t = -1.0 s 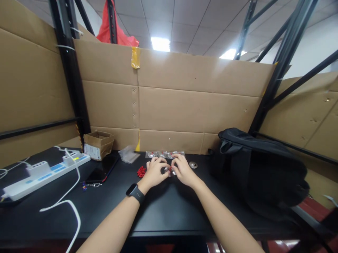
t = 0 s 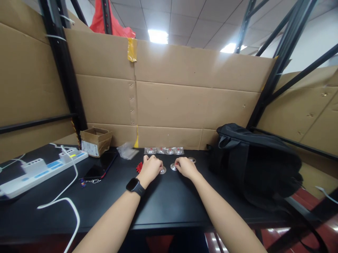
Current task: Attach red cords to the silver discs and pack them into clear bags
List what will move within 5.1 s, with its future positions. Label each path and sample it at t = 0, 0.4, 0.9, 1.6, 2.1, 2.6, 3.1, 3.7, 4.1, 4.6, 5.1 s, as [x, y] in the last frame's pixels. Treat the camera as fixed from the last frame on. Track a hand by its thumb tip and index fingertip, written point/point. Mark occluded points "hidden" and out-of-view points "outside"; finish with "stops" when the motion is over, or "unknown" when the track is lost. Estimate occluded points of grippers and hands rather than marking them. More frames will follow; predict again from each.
silver disc with red cord: [163, 170] [164, 163] [160, 155] [165, 155] [166, 156] [166, 158] [170, 157] [173, 156] [174, 156] [173, 157] [173, 159]
silver disc with red cord: [173, 167] [171, 156] [170, 159] [167, 155] [168, 155] [168, 158] [171, 156] [174, 156] [175, 156] [174, 157] [174, 159]
left hand: [162, 166]/[162, 170] [162, 160]/[163, 161] [160, 154]/[161, 156] [165, 154]/[168, 157] [167, 156]/[169, 156] [167, 156]/[168, 158] [148, 154]/[146, 152] [135, 158]/[133, 155] [135, 159]/[136, 155] [133, 158]/[133, 154] [133, 157]/[132, 157]
right hand: [177, 166]/[176, 166] [175, 157]/[173, 158] [174, 158]/[173, 160] [171, 156]/[169, 157] [171, 157]/[170, 157] [169, 158]/[166, 153] [169, 160]/[170, 152] [173, 158]/[173, 150] [173, 158]/[173, 150] [172, 160]/[172, 152] [172, 162]/[171, 154]

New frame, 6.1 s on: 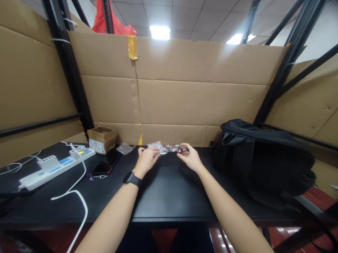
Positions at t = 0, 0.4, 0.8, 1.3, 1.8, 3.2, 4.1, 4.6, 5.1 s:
silver disc with red cord: [182, 150] [181, 155] [182, 161] [178, 164] [174, 161] [171, 164] stops
silver disc with red cord: [184, 150] [183, 155] [183, 161] [179, 164] [176, 161] [172, 164] stops
clear plastic bag: [156, 148] [169, 159] [169, 159] [168, 160] [166, 159] [171, 163] [172, 165] [171, 165] [169, 164]
left hand: [159, 153]/[161, 153] [171, 166]/[175, 166] [170, 172]/[176, 166] [171, 167]/[174, 165] [170, 167]/[173, 158] [172, 173]/[173, 154] [168, 164]/[169, 162] [169, 170]/[168, 163] [168, 172]/[169, 161]
right hand: [178, 155]/[180, 146] [180, 161]/[181, 151] [180, 166]/[182, 161] [177, 169]/[179, 165] [172, 166]/[175, 162] [173, 160]/[175, 157] [178, 169]/[173, 161] [179, 165]/[173, 161] [175, 164]/[175, 165]

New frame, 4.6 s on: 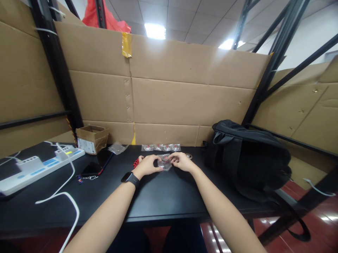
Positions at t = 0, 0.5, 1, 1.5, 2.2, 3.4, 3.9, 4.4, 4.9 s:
silver disc with red cord: [165, 164] [163, 164] [163, 166] [165, 162] [166, 165] [164, 162] [164, 164] [163, 160] [162, 150]
silver disc with red cord: [166, 164] [164, 164] [164, 166] [166, 162] [167, 165] [165, 161] [164, 164] [164, 160] [163, 150]
clear plastic bag: [165, 164] [163, 163] [163, 166] [164, 162] [166, 165] [164, 162] [164, 164] [163, 160] [162, 150]
left hand: [163, 169]/[162, 162] [161, 172]/[163, 160] [159, 174]/[164, 162] [162, 162]/[162, 162] [162, 165]/[163, 161] [158, 162]/[160, 153] [159, 164]/[162, 161] [160, 154]/[161, 157] [158, 152]/[157, 152]
right hand: [173, 164]/[167, 160] [169, 164]/[168, 164] [170, 163]/[171, 162] [169, 161]/[171, 160] [169, 160]/[169, 161] [174, 161]/[165, 155] [168, 167]/[165, 161] [165, 158]/[164, 154] [167, 155]/[170, 147]

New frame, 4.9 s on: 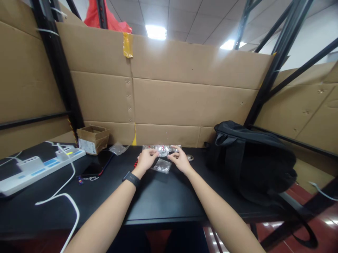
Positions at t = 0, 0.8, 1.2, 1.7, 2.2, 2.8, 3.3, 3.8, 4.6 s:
silver disc with red cord: [163, 151] [149, 147] stops
silver disc with red cord: [164, 151] [150, 147] [150, 150] hidden hidden hidden hidden hidden hidden
clear plastic bag: [163, 151] [149, 147] stops
clear plastic bag: [162, 167] [166, 166] [166, 173] [163, 156] [160, 155] stops
silver disc: [190, 157] [190, 157] [190, 157] [190, 157] [190, 156] [190, 158] [187, 151] [169, 155] [166, 157]
short red cord: hidden hidden hidden hidden hidden [138, 163] [141, 159] [164, 156] [162, 157]
left hand: [159, 154]/[158, 153] [150, 146]/[146, 142] [162, 175]/[166, 168] [159, 153]/[160, 148] [136, 156]/[139, 154] [140, 159]/[140, 161] [140, 158]/[140, 160] [164, 157]/[164, 158] [166, 157]/[166, 158]
right hand: [169, 156]/[171, 148] [171, 166]/[169, 164] [169, 173]/[167, 169] [186, 156]/[185, 152] [188, 159]/[187, 154] [190, 161]/[188, 155] [186, 153]/[189, 146] [170, 162]/[169, 151] [166, 163]/[168, 154]

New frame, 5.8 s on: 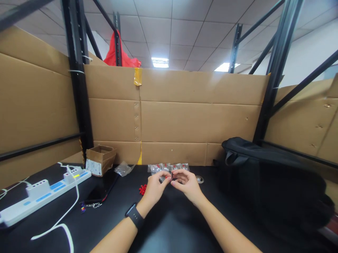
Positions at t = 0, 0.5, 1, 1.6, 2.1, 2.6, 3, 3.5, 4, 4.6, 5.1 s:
silver disc: [172, 177] [170, 178] [175, 192] [182, 193] [182, 193] [182, 193] [182, 193] [182, 193] [182, 193] hidden hidden
silver disc: [200, 180] [200, 180] [200, 180] [199, 180] [199, 179] [184, 169] [170, 177] [171, 177] [169, 179] [168, 193] [169, 201]
short red cord: [170, 177] [171, 178] [176, 188] [183, 190] [183, 190] [183, 190] hidden hidden hidden hidden hidden
short red cord: hidden hidden hidden hidden [149, 178] [167, 180] [167, 178] [167, 177] [170, 179] [171, 190] [170, 196]
left hand: [171, 177]/[171, 178] [171, 177]/[171, 180] [162, 171]/[164, 172] [147, 184]/[147, 186] [149, 176]/[149, 180] [170, 183]/[168, 182] [169, 178]/[170, 178] [169, 179]/[170, 178] [169, 178]/[169, 181] [161, 171]/[162, 172] [170, 196]/[169, 197]
right hand: [173, 183]/[174, 174] [172, 183]/[173, 178] [176, 185]/[176, 186] [188, 178]/[187, 178] [199, 183]/[196, 178] [184, 177]/[184, 168] [171, 186]/[173, 172] [170, 186]/[172, 175] [172, 181]/[170, 180] [173, 187]/[171, 189] [175, 189]/[173, 191]

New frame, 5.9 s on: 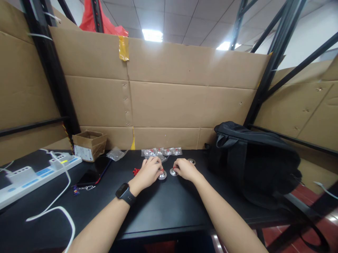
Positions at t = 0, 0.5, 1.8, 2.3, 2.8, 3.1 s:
silver disc: [173, 172] [170, 156] [167, 159] [166, 160] [166, 159] [168, 158]
silver disc: [162, 175] [161, 168] [162, 157] [165, 158] stops
short red cord: [175, 169] [173, 155] hidden hidden hidden hidden
short red cord: [161, 171] [160, 165] [160, 156] [162, 158] stops
left hand: [163, 171]/[163, 172] [160, 164]/[160, 164] [159, 156]/[160, 155] [162, 158]/[162, 157] stops
right hand: [176, 169]/[175, 170] [175, 155]/[174, 156] [168, 158]/[167, 158] [167, 159]/[165, 158] [168, 158]/[166, 153] [170, 157]/[168, 152]

